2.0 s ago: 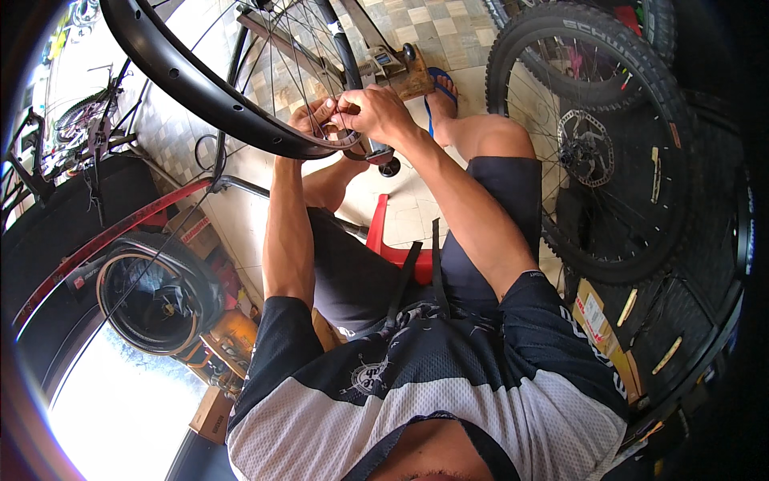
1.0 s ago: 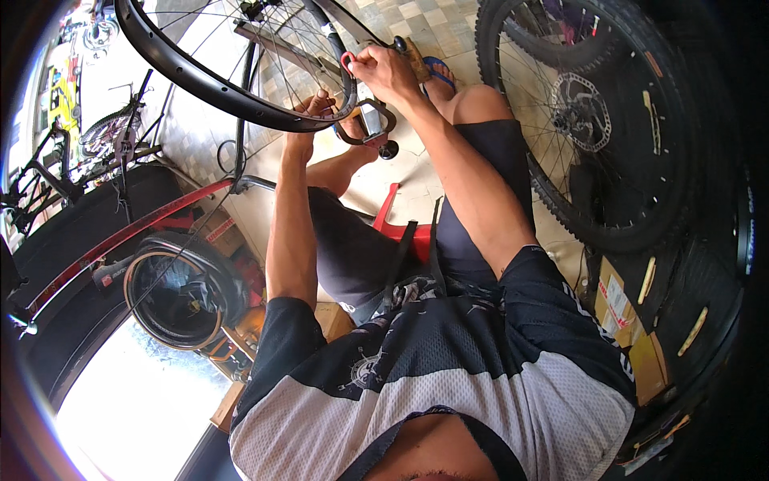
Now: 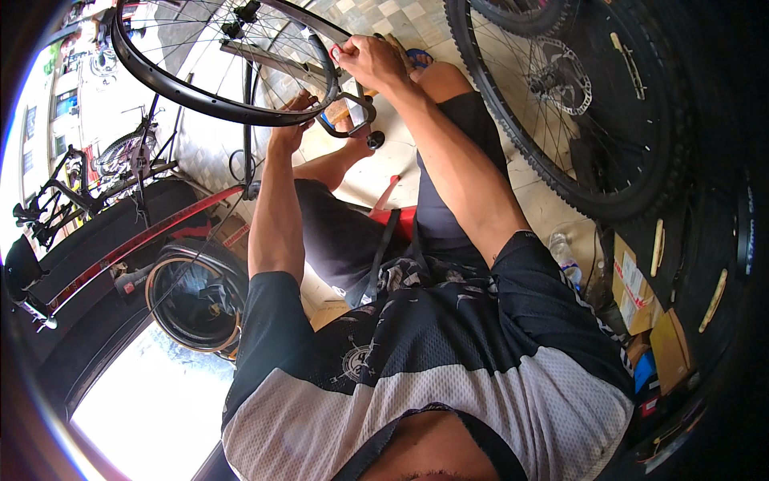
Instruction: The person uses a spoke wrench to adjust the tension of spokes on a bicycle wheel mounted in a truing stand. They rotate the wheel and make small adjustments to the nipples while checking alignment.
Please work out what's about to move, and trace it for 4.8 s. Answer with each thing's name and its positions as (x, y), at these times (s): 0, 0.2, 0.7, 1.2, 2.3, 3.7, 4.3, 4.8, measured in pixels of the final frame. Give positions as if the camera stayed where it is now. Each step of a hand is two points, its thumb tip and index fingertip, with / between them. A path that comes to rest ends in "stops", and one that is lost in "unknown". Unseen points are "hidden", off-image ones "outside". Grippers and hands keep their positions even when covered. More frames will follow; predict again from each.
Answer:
black spoked bicycle wheel without tire: (223, 51) (224, 50) (224, 50) (223, 52) (223, 57) (223, 75) stops
red spoke wrench: (336, 52) (336, 53) (333, 55) (333, 56) (324, 74) (315, 92) (324, 79) (321, 89)
left hand: (302, 92)/(311, 93) (296, 94)/(304, 94) (240, 88)/(259, 99) (246, 92)/(254, 87) (299, 86)/(310, 93) (309, 91)/(311, 104) (307, 88)/(314, 92) (317, 88)/(322, 97)
right hand: (334, 56)/(346, 56) (335, 58)/(345, 58) (334, 59)/(345, 61) (334, 60)/(345, 61) (329, 79)/(338, 75) (313, 100)/(320, 95) (324, 86)/(334, 84) (322, 96)/(330, 91)

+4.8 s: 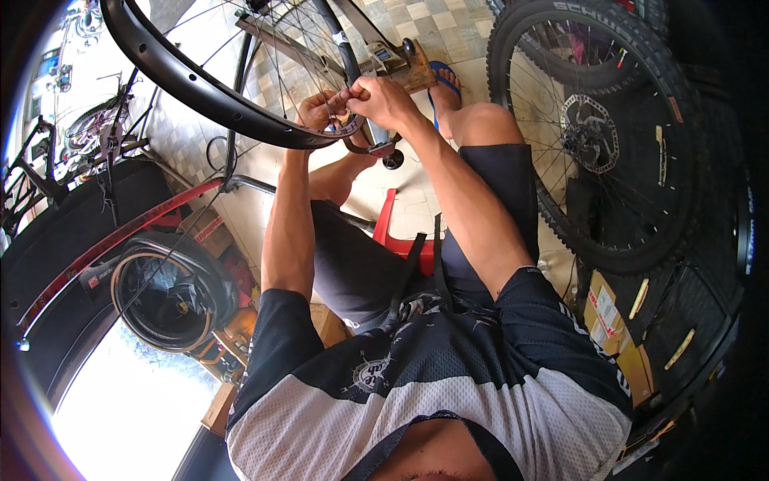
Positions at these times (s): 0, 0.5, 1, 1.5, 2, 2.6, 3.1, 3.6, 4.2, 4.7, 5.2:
black spoked bicycle wheel without tire: (231, 58) (231, 56) (231, 54) (232, 45) (240, 25) (250, 24) (246, 28) stops
red spoke wrench: (347, 95) (350, 92) (354, 80) (357, 73) (368, 67) stops
left hand: (343, 92)/(345, 103) (345, 90)/(336, 104) (342, 86)/(336, 82) (338, 85)/(333, 81) (271, 80)/(276, 78) (202, 61)/(222, 51) (225, 59)/(246, 54) (286, 75)/(301, 77) (293, 81)/(305, 82) (210, 66)/(229, 60) (152, 50)/(166, 32)
right hand: (349, 104)/(357, 98) (352, 100)/(353, 93) (359, 84)/(365, 84) (363, 76)/(369, 73) (376, 74)/(381, 70) stops

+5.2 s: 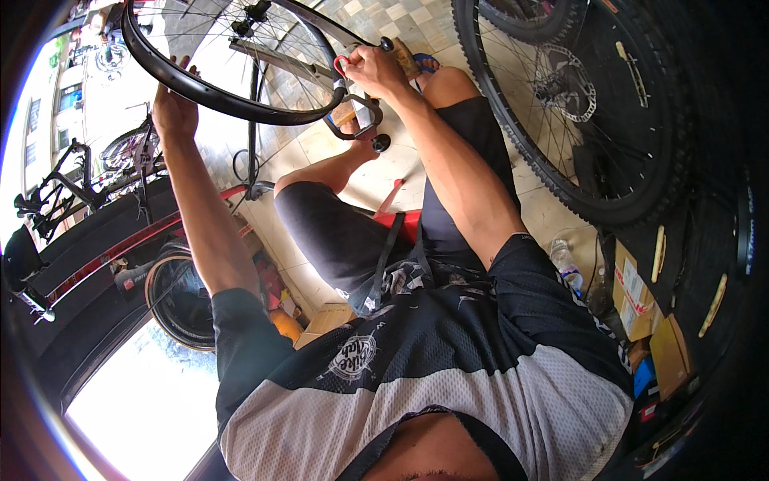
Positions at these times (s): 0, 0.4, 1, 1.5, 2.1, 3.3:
left hand: (166, 72)/(175, 59) (254, 90)/(267, 86) (222, 91)/(231, 85) (181, 87)/(193, 75) (261, 97)/(290, 98) (263, 101)/(288, 101)

